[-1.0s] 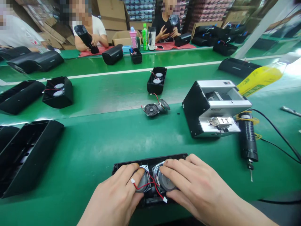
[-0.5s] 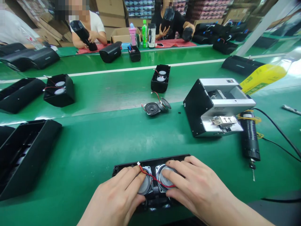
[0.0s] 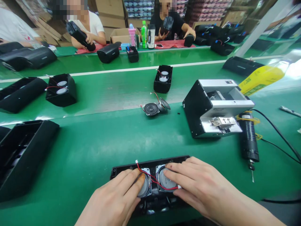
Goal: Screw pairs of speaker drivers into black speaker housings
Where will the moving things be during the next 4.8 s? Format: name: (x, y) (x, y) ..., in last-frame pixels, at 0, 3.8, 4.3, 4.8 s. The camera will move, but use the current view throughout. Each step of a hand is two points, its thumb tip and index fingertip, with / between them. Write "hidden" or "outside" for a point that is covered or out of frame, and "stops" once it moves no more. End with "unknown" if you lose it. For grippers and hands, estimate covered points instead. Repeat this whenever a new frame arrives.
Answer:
black speaker housing: (153, 185) hidden hidden (158, 165)
silver speaker driver with wires: (142, 183) (157, 165) stops
silver speaker driver with wires: (167, 178) (180, 166) stops

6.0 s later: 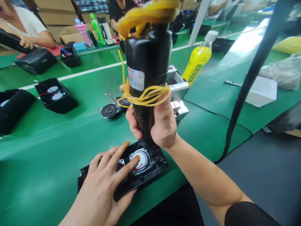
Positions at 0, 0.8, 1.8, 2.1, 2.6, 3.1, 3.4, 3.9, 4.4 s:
black electric screwdriver with yellow bands: (147, 85) (122, 99) outside (249, 14) hidden (90, 96) (89, 105) (87, 107) (87, 113)
black speaker housing: (125, 171) (123, 171) (124, 170) (123, 171) (127, 171) (132, 170) stops
left hand: (127, 180)/(139, 159) (126, 179)/(139, 159) (125, 178)/(139, 158) (124, 179)/(139, 158) (120, 188)/(135, 166) (126, 194)/(137, 167) stops
right hand: (157, 91)/(136, 109) (141, 116)/(123, 123) unknown

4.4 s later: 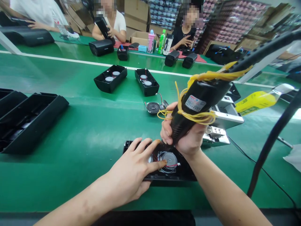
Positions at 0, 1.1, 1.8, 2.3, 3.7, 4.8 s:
black electric screwdriver with yellow bands: (194, 110) outside outside hidden (183, 103) (201, 109)
black speaker housing: (159, 163) (155, 163) (155, 163) (156, 166) (155, 165) (149, 164)
left hand: (149, 182)/(168, 164) (139, 170)/(165, 163) (139, 171)/(165, 162) (136, 162)/(141, 151) (143, 166)/(146, 153) (135, 163)/(140, 149)

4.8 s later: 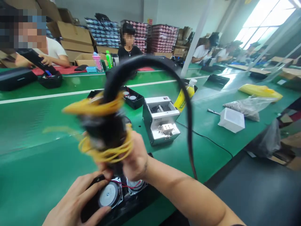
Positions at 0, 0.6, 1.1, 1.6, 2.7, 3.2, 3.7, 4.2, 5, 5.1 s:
black electric screwdriver with yellow bands: (107, 133) (200, 92) (208, 96) hidden (40, 149) (20, 167) (20, 168) outside (3, 187) (8, 185)
black speaker housing: (121, 191) (123, 189) (124, 188) (127, 189) (123, 191) (123, 191) (122, 191) (122, 191) stops
left hand: (103, 202)/(105, 181) (104, 201)/(107, 182) (100, 197)/(103, 179) (98, 198)/(91, 177) (103, 198)/(95, 184) (103, 198)/(95, 185) (103, 199)/(94, 187) (104, 197)/(93, 190) (105, 195)/(96, 187) (105, 195)/(96, 188)
right hand: (111, 148)/(99, 147) (222, 90)/(184, 91) (243, 92)/(186, 88) unknown

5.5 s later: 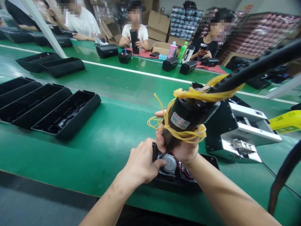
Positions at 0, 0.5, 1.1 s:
black electric screwdriver with yellow bands: (183, 122) (203, 112) (197, 111)
right hand: (190, 127)/(157, 115) (235, 119)/(172, 107) (221, 113)/(171, 106)

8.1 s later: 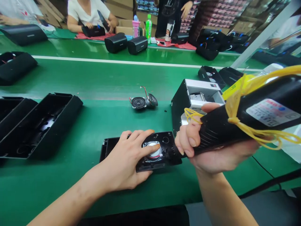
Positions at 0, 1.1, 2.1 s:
black electric screwdriver with yellow bands: (240, 119) (227, 156) outside
left hand: (146, 168)/(159, 150) (151, 169)/(159, 151) (138, 163)/(153, 149)
right hand: (289, 132)/(207, 108) (223, 139)/(178, 145) unknown

